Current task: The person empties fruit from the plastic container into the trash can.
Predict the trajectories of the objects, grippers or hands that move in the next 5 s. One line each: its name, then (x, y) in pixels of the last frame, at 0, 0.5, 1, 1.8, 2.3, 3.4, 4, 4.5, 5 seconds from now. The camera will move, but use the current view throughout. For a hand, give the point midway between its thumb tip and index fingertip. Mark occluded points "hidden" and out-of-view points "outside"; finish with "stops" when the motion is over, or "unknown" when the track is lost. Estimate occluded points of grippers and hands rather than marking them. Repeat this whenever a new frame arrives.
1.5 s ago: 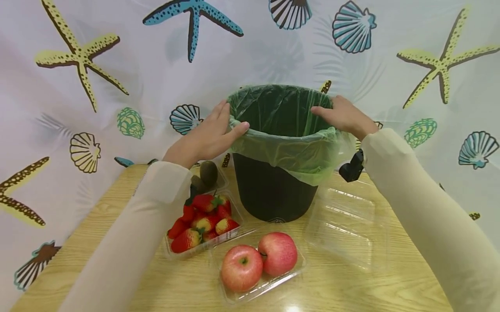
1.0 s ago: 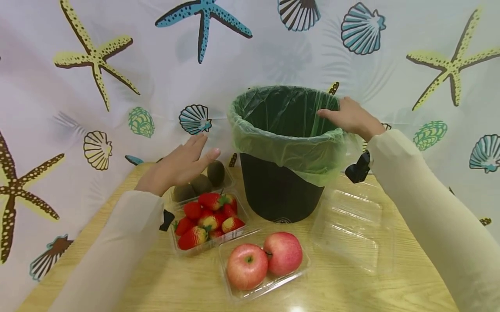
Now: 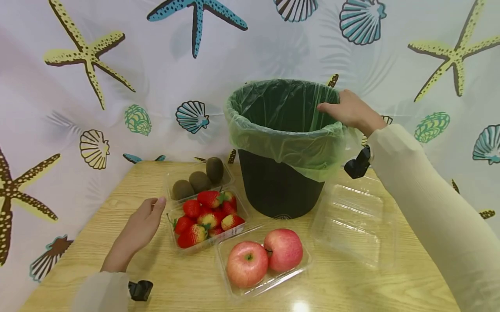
clear plastic strawberry tray: (207, 221) (207, 221) (207, 221) (205, 219) (205, 220) (196, 212) (187, 187) (178, 163) (170, 139)
bunch of red strawberries: (207, 218) (207, 218) (207, 218) (205, 215) (205, 215) (198, 207) (187, 182) (179, 156) (171, 132)
left hand: (159, 194) (160, 218) (165, 221) (166, 215) (167, 217) (159, 210) (149, 184) (143, 160) (137, 139)

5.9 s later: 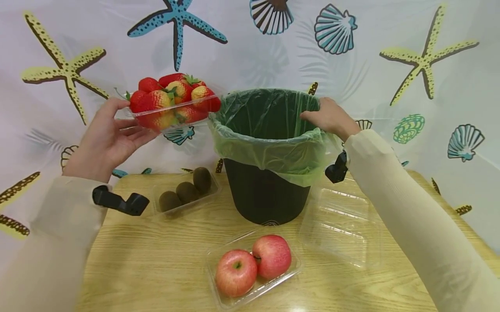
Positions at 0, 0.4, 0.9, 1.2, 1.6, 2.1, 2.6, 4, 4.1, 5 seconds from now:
clear plastic strawberry tray: (172, 107) (203, 102) (230, 103) (235, 105) (242, 108) (241, 107) (238, 103) (245, 109) (242, 108) (195, 107)
bunch of red strawberries: (173, 101) (202, 96) (228, 98) (232, 101) (242, 106) (250, 115) (252, 124) hidden hidden hidden
left hand: (137, 109) (163, 102) (189, 97) (193, 95) (206, 98) (213, 103) (225, 101) (196, 99) (192, 100) (147, 108)

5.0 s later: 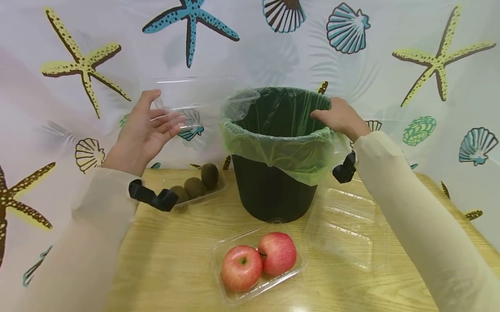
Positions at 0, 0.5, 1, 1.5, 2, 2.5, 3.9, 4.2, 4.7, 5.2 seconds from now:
clear plastic strawberry tray: (206, 104) (168, 119) (167, 152) (178, 192) (196, 218) (203, 227) stops
left hand: (159, 103) (129, 119) (126, 154) (140, 191) (156, 213) (164, 225) (161, 243) (180, 250) (205, 255) (207, 256)

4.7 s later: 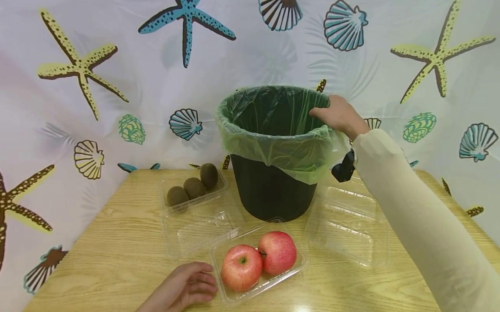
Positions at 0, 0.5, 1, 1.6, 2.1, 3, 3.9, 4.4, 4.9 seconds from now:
clear plastic apple tray: (259, 263) (259, 263) (258, 264) (259, 261) (258, 259) (237, 248) (197, 212) (181, 199) (173, 173)
orange-red apple: (241, 268) (241, 268) (241, 268) (242, 261) (243, 259) (222, 251) (184, 214) (169, 201) (160, 173)
pink-red apple: (277, 252) (277, 252) (277, 252) (277, 249) (277, 246) (258, 231) (214, 192) (198, 179) (190, 153)
left hand: (204, 256) (206, 257) (206, 255) (209, 245) (213, 248) (190, 241) (158, 215) (144, 200) (137, 174)

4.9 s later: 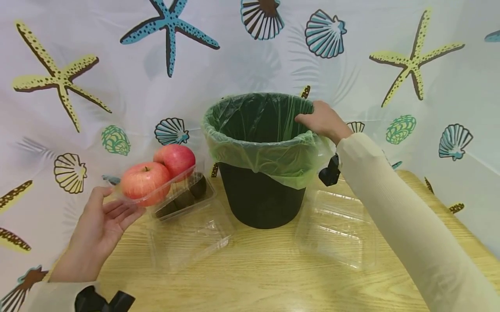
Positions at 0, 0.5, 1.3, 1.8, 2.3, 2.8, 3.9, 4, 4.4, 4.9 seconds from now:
clear plastic apple tray: (159, 183) (146, 151) (172, 116) (209, 112) (232, 114) (241, 120) (244, 115) stops
orange-red apple: (145, 184) (134, 151) (159, 116) (198, 112) (222, 109) (238, 115) hidden hidden hidden hidden
pink-red apple: (176, 161) (164, 131) (194, 99) (231, 100) (250, 103) (261, 115) hidden hidden hidden hidden
left hand: (121, 185) (110, 156) (133, 124) (165, 117) (187, 107) (210, 110) (229, 118) (228, 121) (216, 116) (191, 106)

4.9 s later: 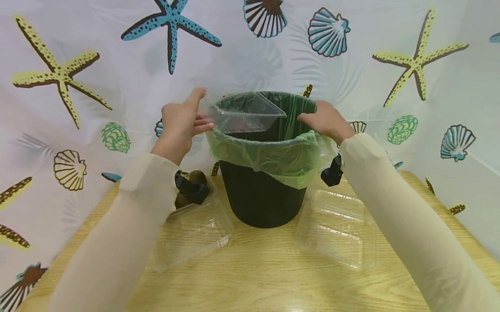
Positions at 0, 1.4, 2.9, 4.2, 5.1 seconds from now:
clear plastic apple tray: (244, 113) (154, 149) (213, 239) (240, 266) (243, 269)
left hand: (193, 104) (113, 152) (174, 235) (202, 262) (198, 267)

